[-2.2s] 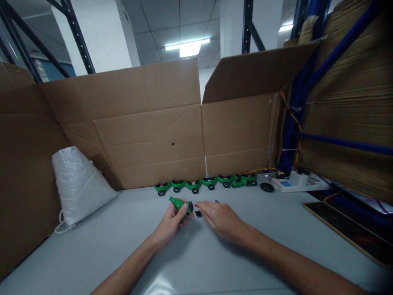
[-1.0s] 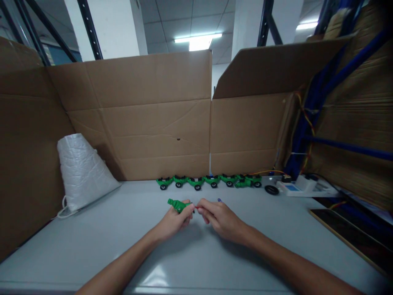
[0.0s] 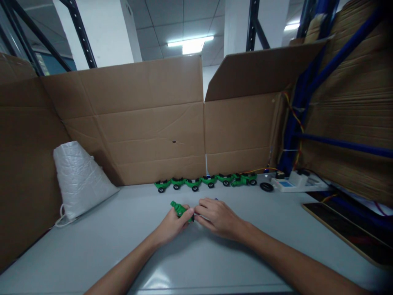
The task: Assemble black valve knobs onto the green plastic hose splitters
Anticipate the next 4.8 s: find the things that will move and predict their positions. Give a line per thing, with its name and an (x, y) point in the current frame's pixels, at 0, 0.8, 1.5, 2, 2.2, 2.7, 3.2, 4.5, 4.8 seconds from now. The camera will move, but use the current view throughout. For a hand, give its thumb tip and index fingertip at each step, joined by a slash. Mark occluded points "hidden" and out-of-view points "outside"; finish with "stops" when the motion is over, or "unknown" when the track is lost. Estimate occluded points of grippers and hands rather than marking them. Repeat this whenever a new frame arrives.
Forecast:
green plastic Y-shaped hose splitter: (180, 210) (185, 206) (174, 199) (176, 202) (177, 199) (184, 201) stops
small red screwdriver: hidden hidden (212, 202) (210, 204) (211, 204) (208, 206) (204, 212) stops
black threaded collar ring: (192, 215) (195, 212) (183, 201) (186, 202) (187, 202) (192, 207) (196, 210) stops
left hand: (194, 209)/(191, 222) (195, 206)/(187, 224) (182, 195)/(175, 213) (186, 199)/(179, 215) (185, 199)/(181, 208) (190, 204)/(187, 209) (193, 207)/(192, 214) (194, 209)/(193, 211) (193, 209)/(192, 210)
right hand: (196, 218)/(200, 218) (200, 213)/(203, 218) (209, 203)/(215, 208) (211, 206)/(213, 211) (212, 207)/(213, 211) (202, 208)/(202, 209) (198, 217)/(199, 214) (197, 214)/(197, 210) (196, 215)/(197, 211)

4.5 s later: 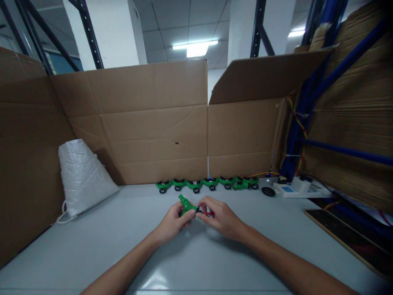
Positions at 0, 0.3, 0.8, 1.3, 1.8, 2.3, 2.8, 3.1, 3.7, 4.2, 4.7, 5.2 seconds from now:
green plastic Y-shaped hose splitter: (187, 206) (186, 204) (179, 198) (180, 199) (186, 209) (185, 205) (184, 201) (182, 206) (182, 205) stops
small red screwdriver: (208, 214) (208, 212) (206, 220) (204, 215) (201, 209) (198, 204) (202, 204) (199, 209) (201, 205) (200, 207) (199, 209) (196, 208)
black threaded collar ring: (198, 210) (197, 209) (199, 222) stops
left hand: (195, 210)/(194, 212) (195, 210)/(193, 211) (187, 198)/(184, 204) (187, 198)/(186, 206) (191, 204)/(192, 212) (189, 204)/(192, 205) (189, 204)/(189, 197) (188, 199)/(189, 207) (189, 200)/(189, 205) (190, 201)/(187, 209) stops
right hand: (198, 215)/(198, 211) (197, 216)/(198, 212) (199, 228)/(203, 224) (200, 213)/(202, 218) (200, 212)/(194, 213) (202, 210)/(194, 207) (204, 207)/(201, 207) (201, 213)/(199, 214) (203, 209)/(201, 210) (201, 210)/(201, 214) stops

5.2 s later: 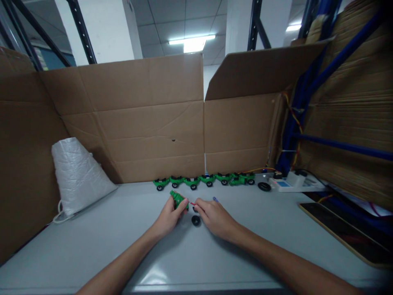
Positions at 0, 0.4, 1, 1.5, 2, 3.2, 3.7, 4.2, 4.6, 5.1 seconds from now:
green plastic Y-shaped hose splitter: (179, 199) (179, 198) (178, 198) (176, 201) (177, 200) (178, 204) (179, 207) (180, 205) (180, 204) (182, 207)
small red screwdriver: (193, 204) (192, 202) (194, 203) (191, 205) (191, 201) (190, 206) (190, 215) (190, 213) hidden hidden
white plastic retaining ring: hidden hidden hidden hidden hidden (178, 205) (181, 213) (184, 211) (185, 211) (185, 217)
left hand: (189, 198)/(185, 204) (190, 195)/(185, 205) (188, 197)/(182, 204) (188, 199)/(181, 205) (186, 197)/(182, 200) (177, 189)/(184, 200) (182, 193)/(184, 208) (185, 195)/(184, 206) (186, 196)/(184, 205) (189, 200)/(186, 211)
right hand: (197, 206)/(197, 213) (196, 207)/(195, 211) (197, 208)/(198, 215) (195, 208)/(198, 217) (194, 205)/(194, 212) (194, 210)/(189, 214) (194, 218)/(192, 223) (196, 217)/(195, 219) (195, 211)/(192, 211) (193, 215)/(194, 218)

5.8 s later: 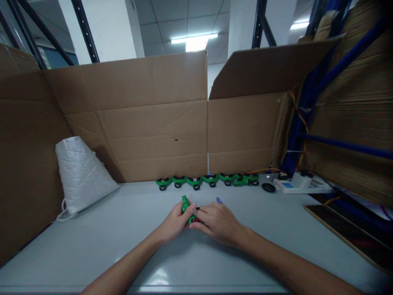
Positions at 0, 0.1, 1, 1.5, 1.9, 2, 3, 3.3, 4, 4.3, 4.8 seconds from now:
green plastic Y-shaped hose splitter: (187, 209) (188, 208) (176, 198) (172, 198) (174, 202) (174, 204) (168, 196) (168, 196) (163, 191) (160, 189) (159, 188)
small red screwdriver: hidden hidden hidden (209, 209) (216, 207) (216, 208) (217, 192) (217, 193) (214, 186) (214, 182) (216, 180)
left hand: (197, 204)/(194, 213) (196, 205)/(194, 212) (181, 191)/(179, 197) (173, 186)/(174, 196) (179, 190)/(178, 203) (179, 190)/(178, 203) (165, 182)/(172, 194) (166, 183)/(172, 196) (162, 181)/(163, 191) (158, 179)/(159, 190) (156, 179)/(159, 189)
right hand: (191, 227)/(198, 221) (192, 225)/(199, 222) (203, 216)/(212, 220) (206, 207)/(217, 214) (207, 209)/(220, 212) (207, 209)/(221, 212) (209, 191)/(218, 202) (209, 191)/(218, 202) (213, 187)/(215, 197) (215, 184)/(213, 191) (217, 185)/(214, 189)

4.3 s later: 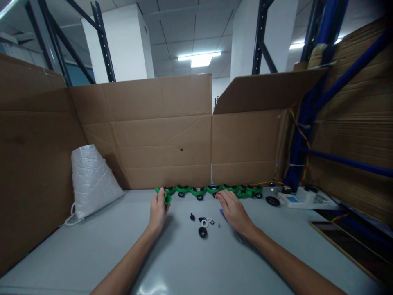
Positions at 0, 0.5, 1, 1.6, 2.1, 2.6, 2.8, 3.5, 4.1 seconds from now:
green plastic Y-shaped hose splitter: (166, 197) (165, 197) (166, 198) (152, 194) (144, 191) (153, 192) (156, 193) (191, 203) (195, 203)
small red screwdriver: (219, 193) (220, 191) (220, 192) (226, 188) (227, 187) (228, 186) (227, 186) (205, 206) (211, 211)
left hand: (165, 188)/(164, 199) (162, 188)/(164, 198) (164, 189)/(165, 199) (148, 183)/(150, 195) (139, 182)/(142, 193) (153, 181)/(155, 193) (156, 182)/(158, 195) (196, 208)/(193, 209) (199, 209)/(198, 214)
right hand: (220, 196)/(217, 202) (222, 196)/(219, 200) (222, 196)/(218, 199) (226, 193)/(224, 197) (227, 190)/(228, 194) (227, 189)/(228, 193) (226, 190)/(226, 193) (202, 214)/(199, 205) (202, 211)/(208, 217)

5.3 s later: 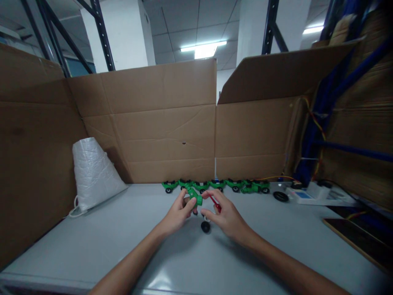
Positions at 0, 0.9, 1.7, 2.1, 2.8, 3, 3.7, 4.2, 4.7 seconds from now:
green plastic Y-shaped hose splitter: (194, 196) (195, 201) (202, 206) (201, 203) (201, 204) (200, 205) (200, 205) (200, 204) (198, 213)
small red screwdriver: (216, 204) (217, 204) (220, 197) (219, 195) (220, 195) (220, 196) (220, 196) (221, 197) (219, 203)
left hand: (196, 199)/(194, 198) (199, 204)/(196, 202) (198, 202)/(198, 201) (195, 200)/(197, 198) (190, 196)/(193, 198) (188, 196)/(190, 202) (187, 196)/(187, 209) (188, 198)/(188, 212) (187, 197)/(186, 208)
right hand: (203, 209)/(203, 198) (202, 208)/(204, 201) (209, 199)/(211, 201) (212, 196)/(212, 199) (213, 196)/(211, 195) (213, 197)/(212, 198) (213, 196)/(215, 204) (213, 195)/(217, 206) (209, 204)/(213, 209)

